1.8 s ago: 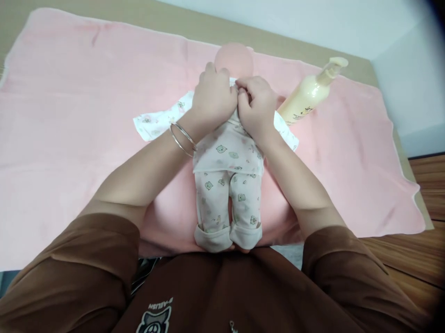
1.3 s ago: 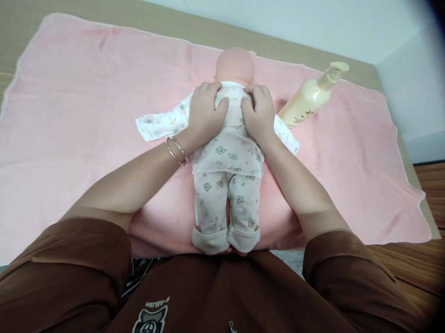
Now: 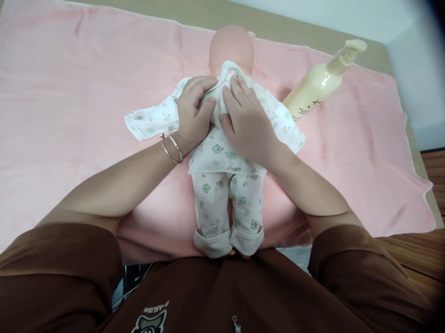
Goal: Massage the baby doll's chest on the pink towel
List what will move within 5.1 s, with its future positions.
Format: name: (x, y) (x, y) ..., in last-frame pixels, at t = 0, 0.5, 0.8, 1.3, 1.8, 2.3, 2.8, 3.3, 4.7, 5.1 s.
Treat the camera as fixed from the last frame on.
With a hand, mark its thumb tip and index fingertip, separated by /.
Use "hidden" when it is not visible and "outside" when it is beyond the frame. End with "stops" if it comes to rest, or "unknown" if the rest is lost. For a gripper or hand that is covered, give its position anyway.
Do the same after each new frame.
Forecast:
left hand: (215, 98)/(225, 84) (220, 96)/(225, 87) (220, 92)/(224, 79) (221, 90)/(225, 91) (230, 98)/(231, 97) (232, 105)/(234, 109) (224, 85)/(221, 90) (225, 83)/(219, 91) (225, 94)/(232, 102) (221, 95)/(225, 101)
right hand: (224, 115)/(218, 88) (225, 116)/(228, 89) (237, 88)/(249, 73) (235, 97)/(243, 94) (241, 85)/(243, 96) (239, 85)/(240, 89) (235, 93)/(241, 102) (233, 87)/(242, 92) (240, 85)/(242, 87) (235, 93)/(236, 105)

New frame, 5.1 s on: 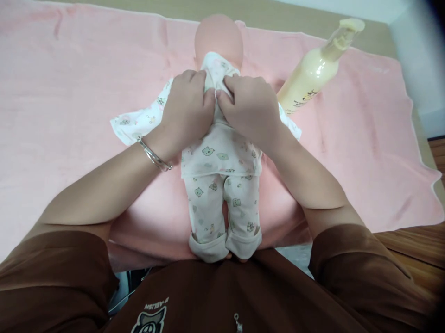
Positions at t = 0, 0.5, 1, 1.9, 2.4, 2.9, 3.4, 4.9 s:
left hand: (209, 91)/(214, 98) (205, 79)/(211, 93) (208, 84)/(207, 98) (207, 83)/(202, 94) (208, 80)/(206, 90) (206, 85)/(202, 98) (211, 98)/(218, 103) (216, 94)/(220, 89)
right hand: (222, 89)/(226, 102) (219, 92)/(219, 86) (224, 89)/(229, 86) (222, 83)/(233, 88) (221, 82)/(234, 85) (225, 82)/(236, 89) (227, 74)/(236, 80) (227, 79)/(229, 85)

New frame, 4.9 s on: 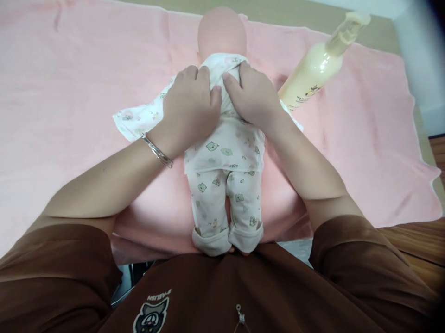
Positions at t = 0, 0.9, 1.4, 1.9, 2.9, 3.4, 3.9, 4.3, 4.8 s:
left hand: (219, 88)/(222, 83) (217, 74)/(214, 72) (211, 74)/(209, 84) (208, 76)/(207, 80) unknown
right hand: (230, 73)/(231, 80) (226, 75)/(235, 84) (227, 76)/(235, 79) (226, 76)/(236, 78) (225, 98)/(219, 82) (228, 85)/(237, 63) (230, 82)/(232, 63) (225, 97)/(222, 97) (230, 78)/(235, 76)

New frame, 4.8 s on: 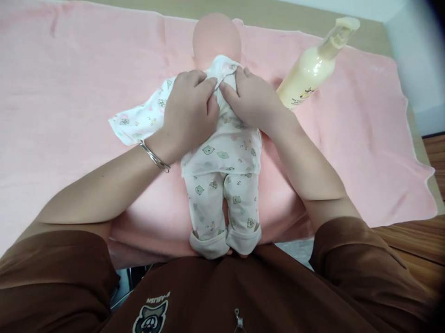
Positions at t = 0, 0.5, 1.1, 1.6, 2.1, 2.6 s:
left hand: (212, 97)/(219, 100) (209, 86)/(206, 78) (210, 82)/(204, 80) (206, 85)/(207, 82) stops
right hand: (225, 83)/(231, 80) (221, 83)/(231, 88) (223, 86)/(231, 91) (222, 100)/(214, 70) (224, 98)/(214, 62) (223, 101)/(216, 70)

